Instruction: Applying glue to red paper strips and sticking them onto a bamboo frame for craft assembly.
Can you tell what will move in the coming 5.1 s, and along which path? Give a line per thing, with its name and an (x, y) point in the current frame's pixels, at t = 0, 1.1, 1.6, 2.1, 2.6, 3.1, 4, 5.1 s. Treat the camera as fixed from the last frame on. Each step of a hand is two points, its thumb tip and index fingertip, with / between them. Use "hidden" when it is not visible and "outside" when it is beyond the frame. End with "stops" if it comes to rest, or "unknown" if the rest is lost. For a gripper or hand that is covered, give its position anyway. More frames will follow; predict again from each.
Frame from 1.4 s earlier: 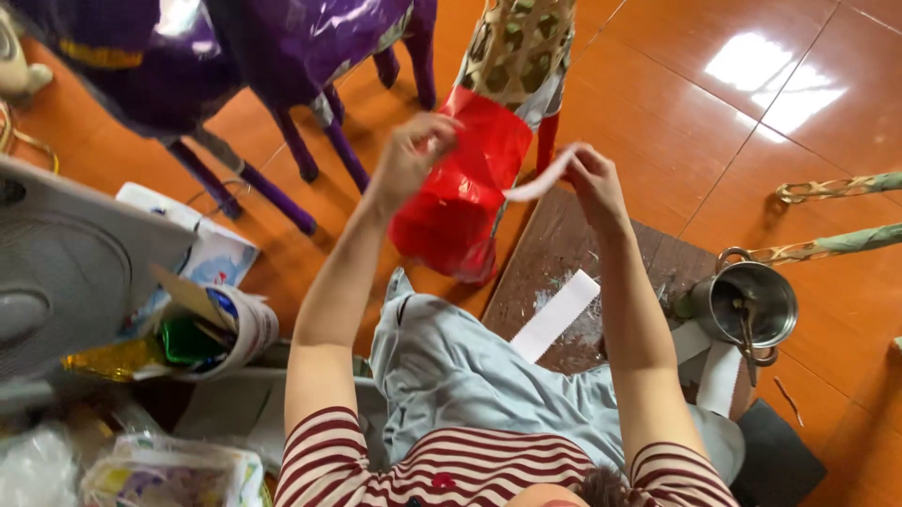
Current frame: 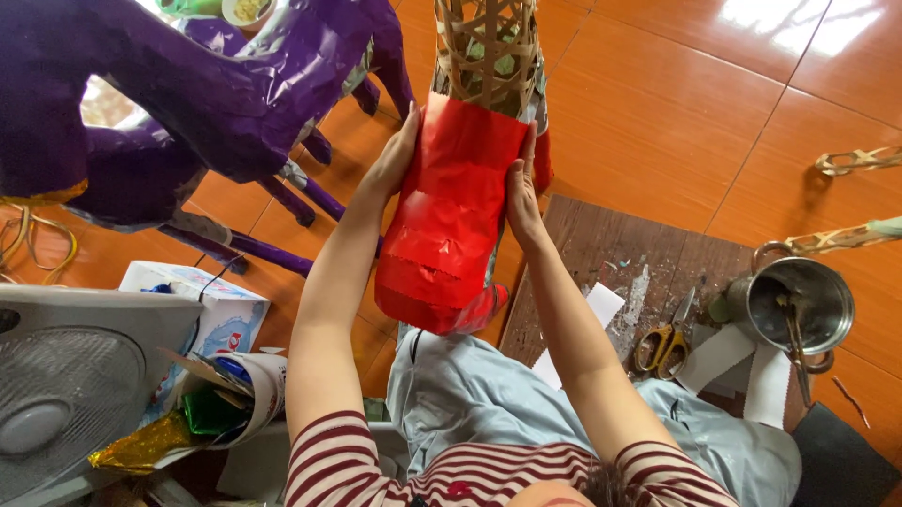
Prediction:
bamboo horse frame partly covered in red paper: (472, 148) hidden (625, 271) (735, 309) (708, 257) (698, 252) (693, 195) (741, 170)
right hand: (517, 157)/(534, 122) (621, 310)/(610, 299) (671, 232)/(674, 213) (690, 245)/(698, 233) (669, 280)/(684, 248) (656, 296)/(708, 255) (610, 288)/(622, 277) (686, 185)/(739, 178)

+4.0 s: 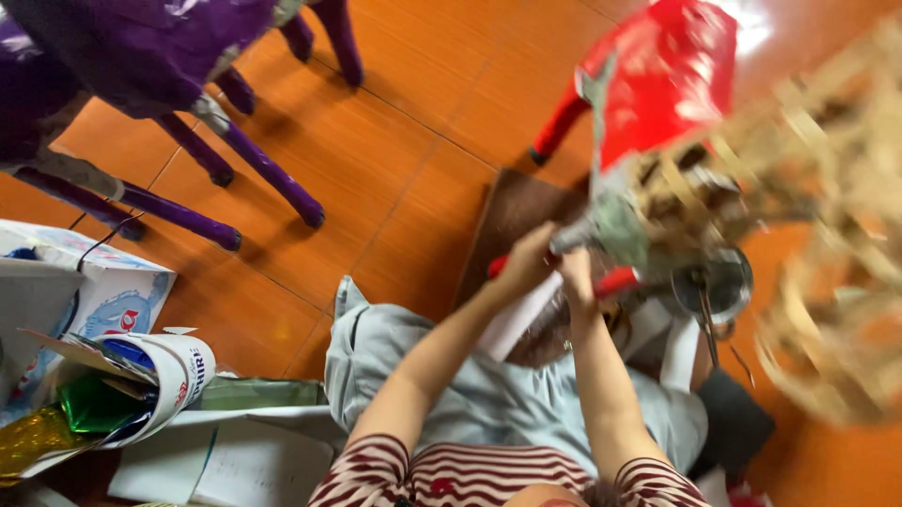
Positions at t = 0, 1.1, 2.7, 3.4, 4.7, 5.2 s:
bamboo horse frame partly covered in red paper: (662, 162) (718, 145) (713, 174) (585, 273) (651, 210) (584, 242)
left hand: (562, 256)/(566, 235) (589, 301)/(589, 278) (572, 274)/(584, 228) (526, 277)/(521, 237) (525, 233)/(525, 202) (523, 265)/(517, 208)
right hand: (545, 242)/(556, 231) (630, 145)/(678, 144) (592, 334)/(589, 328) (590, 301)/(642, 269) (857, 278)/(889, 253) (685, 303)/(715, 292)

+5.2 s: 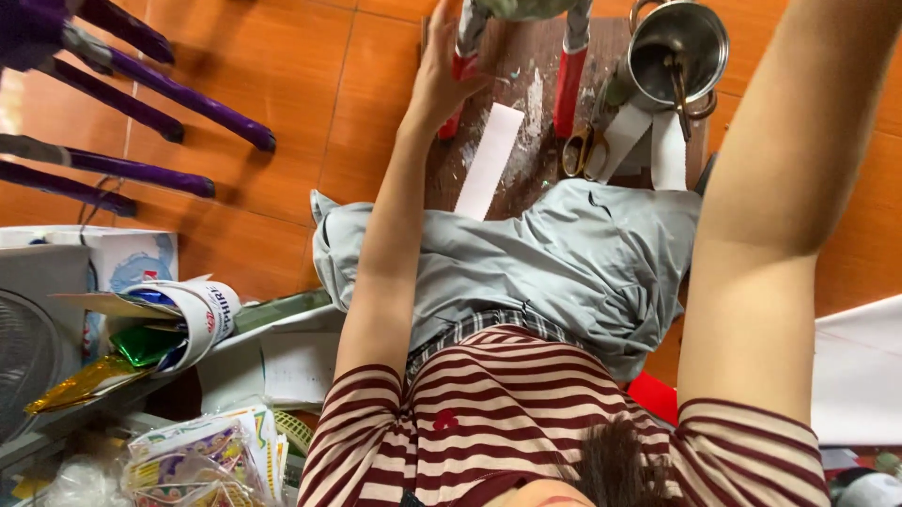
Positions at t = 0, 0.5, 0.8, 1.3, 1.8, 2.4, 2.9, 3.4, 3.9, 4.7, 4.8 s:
bamboo horse frame partly covered in red paper: (521, 14) outside stops
glue brush stick: (679, 96) (677, 82) (677, 82) (573, 174) (462, 137) (473, 115) (484, 200) (643, 112) (657, 125) stops
red paper strip with white back: (489, 161) (483, 162) (481, 157) (466, 160) (467, 169) (468, 167) (471, 158) (486, 143) (488, 142) (486, 24) outside
left hand: (483, 73)/(450, 9) (470, 212)/(449, 197) (461, 200)/(455, 198) (467, 197)/(463, 203) (467, 207)/(469, 203) (463, 199)/(471, 198) (459, 166)/(469, 165) (460, 142)/(482, 132) (465, 135)/(479, 133) (387, 29)/(397, 24) outside
right hand: (660, 53)/(692, 30) (675, 121)/(683, 105) (691, 114)/(688, 105) (613, 218)/(606, 205) (499, 190)/(493, 163) (511, 167)/(505, 145) (515, 260)/(511, 239) (644, 163)/(653, 142) (525, 161)/(520, 123) outside outside

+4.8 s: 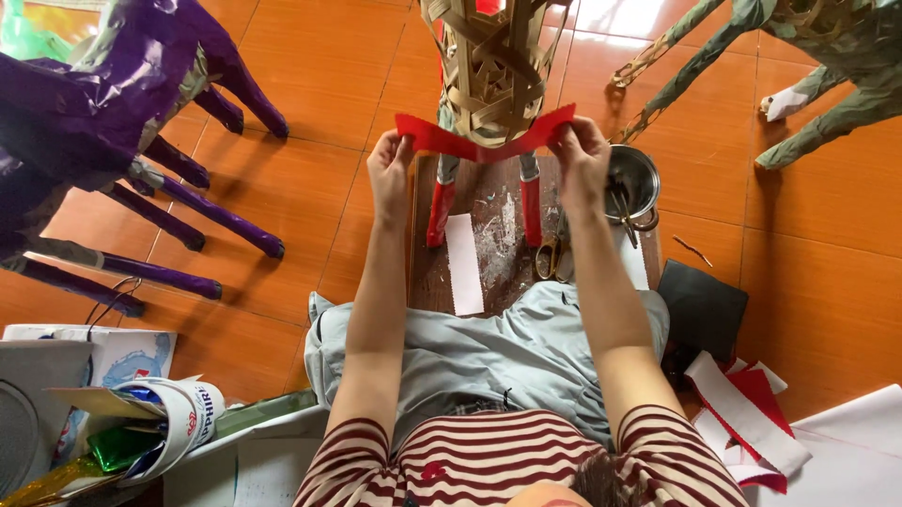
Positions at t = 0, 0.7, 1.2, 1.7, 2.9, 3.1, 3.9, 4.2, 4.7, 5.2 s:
glue brush stick: (624, 215) (624, 215) (624, 215) (624, 215) (616, 192) (624, 196) (598, 242) (487, 259) (460, 273) (487, 293)
red paper strip with white back: (486, 151) (479, 132) (475, 133) (473, 128) (459, 144) stops
left hand: (414, 137)/(423, 135) (420, 89)/(429, 96) (422, 79)/(426, 86) (434, 88)/(423, 75) (452, 266)/(440, 267) (479, 307)/(452, 297) (466, 306)/(455, 292) (472, 306)/(465, 294) (467, 301)/(473, 297) (463, 277)/(470, 277)
right hand: (559, 128)/(552, 126) (530, 95)/(524, 99) (530, 82)/(524, 90) (511, 85)/(523, 82) (610, 225)/(627, 210) (639, 239)/(643, 223) (627, 292)/(614, 287) (521, 296)/(517, 280) (493, 311)/(486, 285) (520, 343)/(513, 324)

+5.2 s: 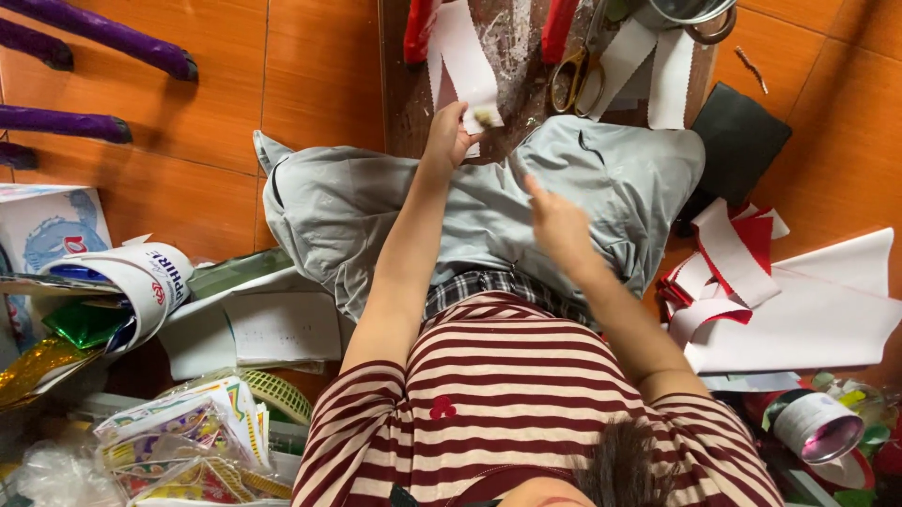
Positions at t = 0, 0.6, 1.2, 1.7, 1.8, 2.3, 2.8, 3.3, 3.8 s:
glue brush stick: (507, 148) outside (730, 18) (730, 18) (730, 18) (730, 18) (730, 18) (730, 18) outside
red paper strip with white back: (468, 68) (519, 98) (509, 120) outside outside outside outside outside outside
red paper strip with white back: (438, 70) (438, 70) (438, 70) (438, 70) (438, 70) (438, 70) (438, 70) (438, 70) (473, 67)
left hand: (462, 102)/(472, 101) (482, 86)/(499, 82) (496, 92)/(486, 47) outside outside outside outside outside (471, 115)/(439, 110)
right hand: (538, 204)/(532, 181) (714, 52)/(722, 31) (558, 87)/(555, 76) outside outside outside outside outside (703, 39)/(728, 12)

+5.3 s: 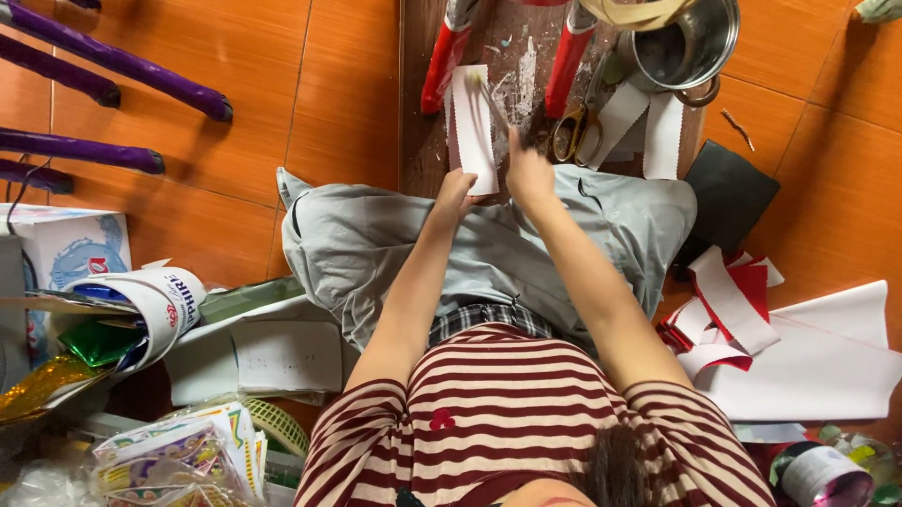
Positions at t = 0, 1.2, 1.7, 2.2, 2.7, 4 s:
glue brush stick: (492, 107) (651, 118) (676, 96) (704, 72) stops
red paper strip with white back: (475, 130) (503, 109) (531, 142) (577, 143) outside outside
left hand: (477, 174)/(481, 168) (482, 133)/(488, 122) (496, 119)/(513, 122) (503, 122)/(499, 95) outside outside
right hand: (516, 167)/(509, 130) (649, 184)/(656, 162) (645, 106)/(647, 75) (622, 83)/(615, 84) outside outside

